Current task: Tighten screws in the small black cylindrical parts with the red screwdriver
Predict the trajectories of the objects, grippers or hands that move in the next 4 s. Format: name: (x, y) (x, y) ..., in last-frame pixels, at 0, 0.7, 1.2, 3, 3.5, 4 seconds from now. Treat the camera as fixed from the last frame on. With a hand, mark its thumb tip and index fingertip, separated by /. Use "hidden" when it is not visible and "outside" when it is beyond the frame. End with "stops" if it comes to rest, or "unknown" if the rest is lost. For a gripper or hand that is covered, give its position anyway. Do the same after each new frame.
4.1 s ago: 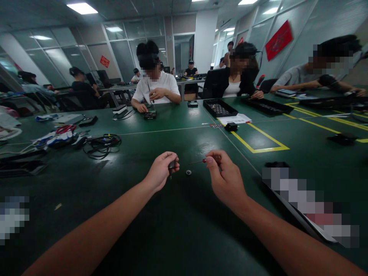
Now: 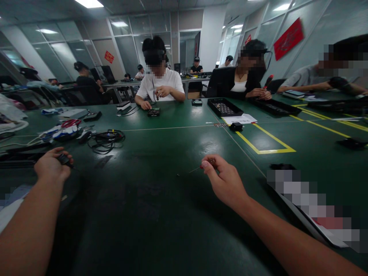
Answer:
small black cylindrical part: hidden (105, 151) (175, 173) (77, 151) (73, 154) (69, 158)

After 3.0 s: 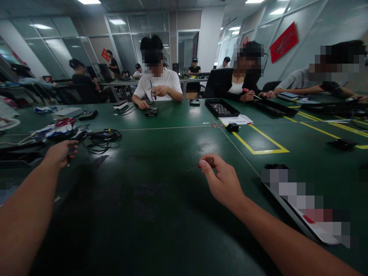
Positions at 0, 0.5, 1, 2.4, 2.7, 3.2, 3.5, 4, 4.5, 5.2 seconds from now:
red screwdriver: (200, 166) (201, 166) (202, 164) (201, 163) (200, 167) (201, 165) (207, 160) (205, 161) (204, 166) (203, 163)
small black cylindrical part: (71, 150) (67, 154) (62, 158) (181, 166) stops
right hand: (201, 161)/(199, 163) (201, 162)/(198, 164) (203, 160)/(200, 162) (204, 162)/(201, 159) (204, 164)/(199, 169) (206, 162)/(202, 161) (214, 151)/(209, 155) (212, 156)/(207, 157) (210, 158)/(205, 165) (209, 157)/(203, 161)

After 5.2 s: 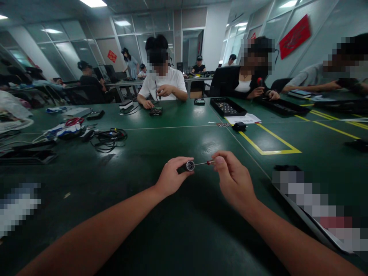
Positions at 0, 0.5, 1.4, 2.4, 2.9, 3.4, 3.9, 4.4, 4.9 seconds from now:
red screwdriver: (210, 163) (209, 164) (215, 157) (209, 161) (210, 160) (210, 160) (208, 161) (216, 157) (214, 158)
right hand: (216, 157)/(210, 161) (214, 159)/(209, 164) (224, 149)/(219, 154) (217, 155)/(214, 154) (217, 156)/(213, 153) (217, 155)/(213, 152) (213, 157)/(212, 152) (220, 148)/(219, 156) (222, 150)/(216, 154)

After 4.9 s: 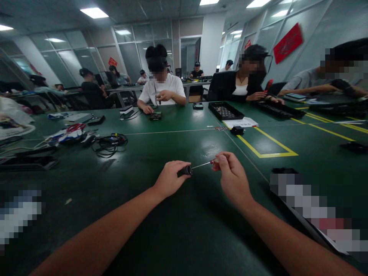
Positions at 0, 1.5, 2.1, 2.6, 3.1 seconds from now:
small black cylindrical part: (185, 171) (178, 161) (88, 156) (71, 162) (54, 168)
left hand: (189, 176)/(192, 165) (184, 163)/(186, 165) (94, 147)/(97, 146) unknown

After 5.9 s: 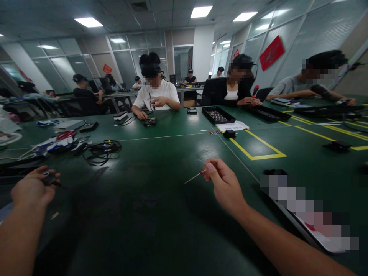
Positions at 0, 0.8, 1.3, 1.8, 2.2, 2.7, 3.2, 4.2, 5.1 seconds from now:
red screwdriver: (203, 172) (209, 165) (206, 168) (201, 168) (204, 171) (203, 169) (203, 168) (210, 164) (204, 170)
small black cylindrical part: (49, 179) (170, 166) (179, 174) (179, 175) (182, 176) (179, 176) (179, 177) (179, 175) (182, 178)
small round silver-rimmed cap: hidden (171, 166) (184, 174) (183, 172) (186, 174) (184, 173) (184, 175) (184, 174) (188, 177)
left hand: (54, 176)/(46, 168) (175, 176)/(175, 158) (185, 180)/(187, 169) (186, 180)/(187, 167) (188, 181)/(189, 168) (186, 180)/(188, 168) (186, 180)/(188, 169) (185, 178)/(188, 166) (186, 182)/(191, 169)
right hand: (206, 163)/(203, 168) (213, 160)/(210, 160) (210, 163)/(207, 164) (205, 167)/(202, 165) (209, 164)/(204, 165) (208, 165)/(203, 164) (209, 163)/(204, 164) (216, 156)/(211, 161) (207, 165)/(204, 169)

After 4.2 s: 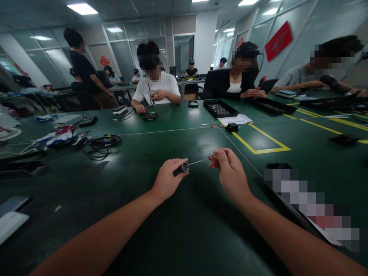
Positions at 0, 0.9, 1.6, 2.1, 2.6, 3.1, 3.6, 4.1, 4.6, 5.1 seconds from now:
red screwdriver: (212, 158) (206, 163) (206, 163) (204, 164) (203, 165) (201, 166) (201, 166) (213, 157) (218, 156) (214, 159)
small black cylindrical part: (180, 169) (183, 171) (183, 172) (183, 172) (183, 172) (182, 172) (183, 172) (183, 171) (203, 168) (200, 166)
small round silver-rimmed cap: (185, 167) (189, 171) (188, 171) (189, 171) (189, 171) (188, 172) (189, 170) (208, 166) (209, 165) hidden
left hand: (186, 172)/(189, 160) (187, 176)/(192, 163) (187, 176)/(192, 163) (187, 177)/(192, 163) (188, 177)/(192, 164) (188, 177)/(192, 164) (188, 176)/(192, 164) (188, 175)/(191, 163) (208, 173)/(207, 168) (201, 169)/(198, 168)
right hand: (218, 149)/(213, 154) (210, 159)/(206, 162) (208, 159)/(206, 161) (207, 160)/(205, 162) (207, 161)/(204, 163) (205, 162)/(203, 164) (203, 164)/(200, 165) (218, 155)/(214, 155) (227, 156)/(223, 153) (221, 159)/(218, 156)

